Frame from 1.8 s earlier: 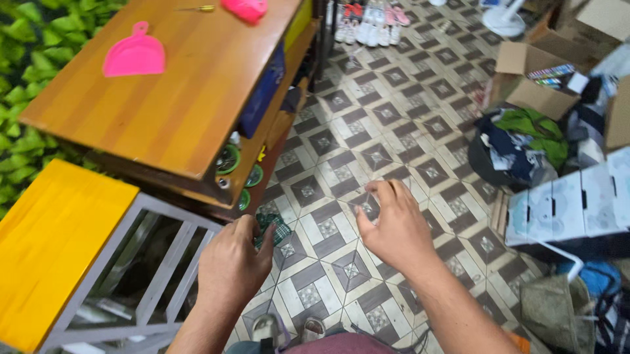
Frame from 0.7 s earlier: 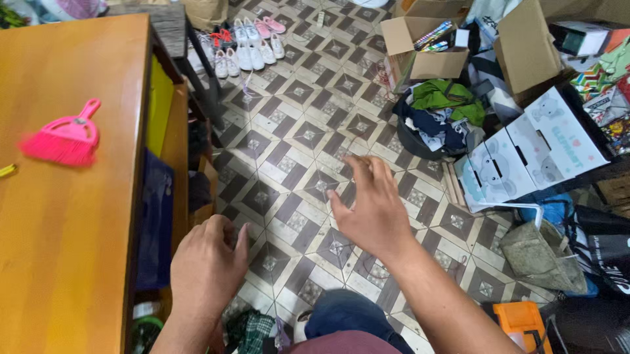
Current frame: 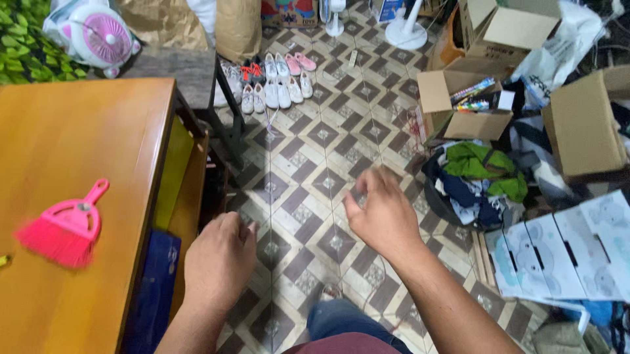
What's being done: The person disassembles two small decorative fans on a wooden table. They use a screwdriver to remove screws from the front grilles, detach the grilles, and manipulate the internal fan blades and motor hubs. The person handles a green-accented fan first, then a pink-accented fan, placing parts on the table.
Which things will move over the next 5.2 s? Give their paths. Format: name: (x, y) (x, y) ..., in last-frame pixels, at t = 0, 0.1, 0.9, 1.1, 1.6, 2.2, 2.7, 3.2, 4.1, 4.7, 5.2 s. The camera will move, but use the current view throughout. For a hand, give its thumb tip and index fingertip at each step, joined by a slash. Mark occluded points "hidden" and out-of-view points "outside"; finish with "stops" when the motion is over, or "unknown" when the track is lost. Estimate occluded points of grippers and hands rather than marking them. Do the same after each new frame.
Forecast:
left hand: (257, 226)/(237, 235) (253, 215)/(238, 230) (258, 105)/(244, 108) (242, 78)/(228, 81) (214, 25)/(202, 23) (229, 10)/(222, 17) outside/(224, 5) outside/(198, 1) outside outside/(184, 3) outside/(183, 4)
right hand: (344, 193)/(362, 184) (352, 191)/(365, 191) (319, 79)/(335, 46) (312, 56)/(322, 63) (273, 17)/(286, 13) outside outside outside outside outside outside

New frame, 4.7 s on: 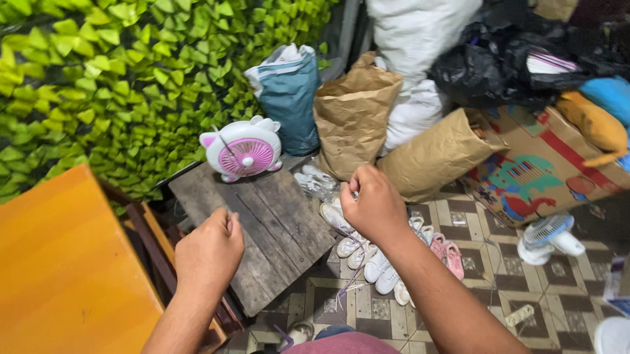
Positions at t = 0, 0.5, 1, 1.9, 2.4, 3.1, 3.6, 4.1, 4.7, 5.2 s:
pink and white cat-shaped fan: (244, 150) (244, 150) (244, 150) (259, 172) (266, 181) (240, 203) (125, 217) outside outside outside
small round white fan cap: (247, 161) (247, 161) (247, 161) (247, 161) (254, 184) (220, 204) (108, 249) outside outside outside
fan power cord with plug: (226, 146) (226, 146) (226, 146) (226, 146) (236, 163) (207, 172) (86, 169) outside outside outside
left hand: (238, 217)/(226, 230) (240, 209)/(231, 223) (243, 200)/(238, 211) (257, 201)/(252, 209) (262, 219)/(258, 228) (237, 230)/(173, 217) (81, 284)/(89, 247) outside outside outside
right hand: (344, 184)/(357, 187) (319, 187)/(331, 188) (301, 186)/(309, 180) (288, 177)/(295, 141) (295, 189)/(301, 171) (294, 185)/(292, 188) (249, 165)/(243, 164) (141, 259)/(152, 263) (71, 325)/(53, 304) (104, 353)/outside

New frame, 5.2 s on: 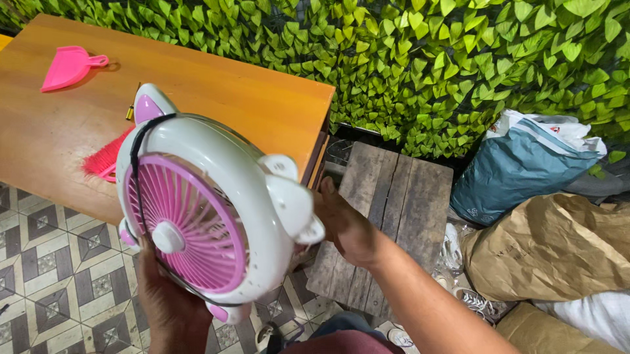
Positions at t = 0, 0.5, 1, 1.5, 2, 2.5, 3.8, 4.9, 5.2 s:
pink and white cat-shaped fan: (209, 208) (136, 245) (58, 258) (17, 211) outside outside outside outside outside
small round white fan cap: (168, 237) (109, 259) outside outside outside outside outside outside outside
fan power cord with plug: (141, 136) (77, 184) outside outside outside outside (9, 34) outside outside
left hand: (141, 239)/(169, 218) (82, 288)/(111, 269) outside/(20, 292) outside outside outside outside outside outside
right hand: (327, 186)/(283, 193) (211, 217)/(206, 232) (130, 226)/(124, 233) (85, 177)/(83, 189) (50, 135)/(47, 147) (35, 115)/(37, 123) (80, 71)/(87, 80) (5, 6)/(24, 9) outside

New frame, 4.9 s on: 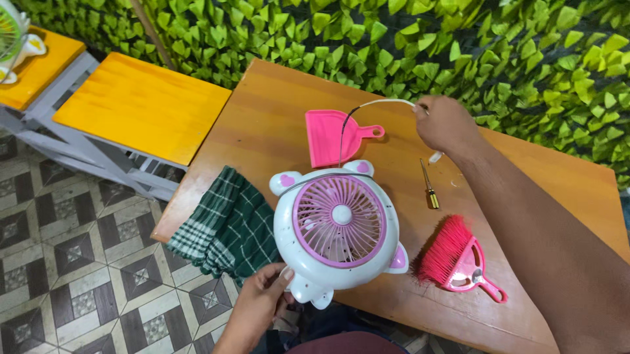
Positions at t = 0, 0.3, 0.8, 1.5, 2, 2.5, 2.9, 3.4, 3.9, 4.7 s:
pink and white cat-shaped fan: (338, 226) (329, 225) (323, 227) (335, 252) (340, 255) (334, 258) (333, 263) (318, 249) (312, 242) (307, 218)
small round white fan cap: (342, 214) (335, 209) (331, 219) (348, 257) (358, 259) (355, 263) (353, 267) (335, 245) (327, 242) (314, 207)
fan power cord with plug: (356, 108) (228, 120) (358, 28) (468, 171) (435, 161) (387, 190) (422, 156) (418, 160) (405, 156) (428, 190)
left hand: (288, 274)/(296, 281) (278, 256)/(290, 264) (291, 269)/(281, 260) (291, 289)/(283, 268) (300, 290)/(288, 268) (293, 282)/(284, 264) (289, 276)/(282, 263) (269, 256)/(262, 247) (256, 233)/(254, 226) (247, 175)/(239, 181)
right hand: (413, 108)/(415, 108) (259, 87)/(256, 85) (446, 8)/(447, 12) (392, 156)/(402, 157) (295, 188)/(312, 192) (315, 173)/(325, 169) (331, 192)/(336, 187) (342, 203)/(347, 194) (412, 160)/(419, 161) (309, 211)/(326, 192)

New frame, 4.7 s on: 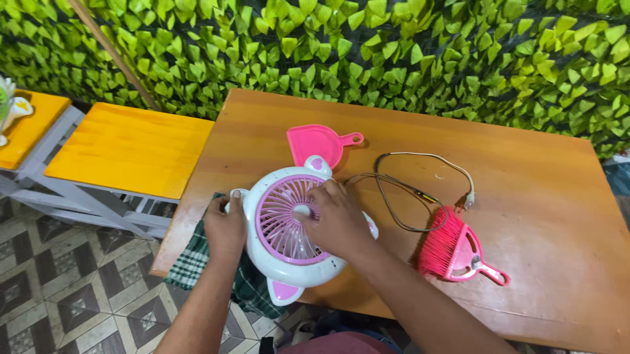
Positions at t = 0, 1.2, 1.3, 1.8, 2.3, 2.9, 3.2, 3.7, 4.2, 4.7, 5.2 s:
left hand: (237, 192)/(231, 199) (298, 234)/(274, 204) stops
right hand: (298, 216)/(312, 196) (296, 217)/(309, 194) (296, 217)/(305, 197) (302, 220)/(298, 191) (297, 220)/(309, 196) (300, 220)/(299, 198) (302, 220)/(298, 199) (306, 219)/(295, 199) (303, 219)/(303, 191) (298, 220)/(309, 191) (311, 222)/(296, 198)

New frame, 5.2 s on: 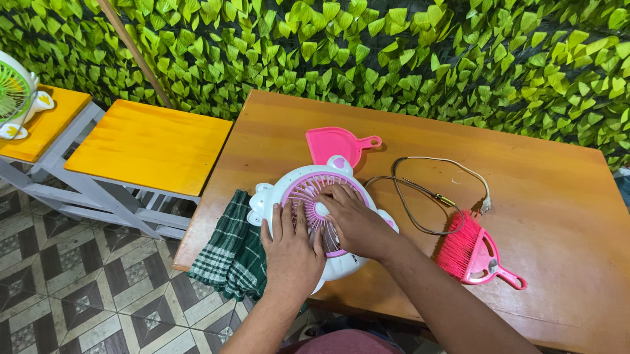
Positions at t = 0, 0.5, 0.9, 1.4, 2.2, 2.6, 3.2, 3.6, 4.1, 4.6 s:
pink and white cat-shaped fan: (318, 221) (319, 220) (319, 221) (319, 221) (322, 223) (321, 224) (332, 222) stops
small round white fan cap: (322, 208) (325, 207) (323, 207) (324, 207) (346, 190) (415, 201) (408, 210) (395, 166) (347, 147) (347, 149)
left hand: (320, 232)/(297, 205) (320, 231)/(297, 204) (320, 232)/(297, 204) (320, 232)/(297, 204) (321, 233)/(298, 206) (322, 238)/(298, 207) (320, 232)/(312, 197) stops
right hand: (331, 223)/(318, 198) (325, 221)/(324, 186) (328, 221)/(318, 200) (325, 220)/(324, 196) (348, 190)/(337, 185) (418, 202)/(417, 199) (406, 216)/(405, 208) (399, 172)/(401, 171) (351, 150)/(353, 148) (410, 149)/(414, 147)

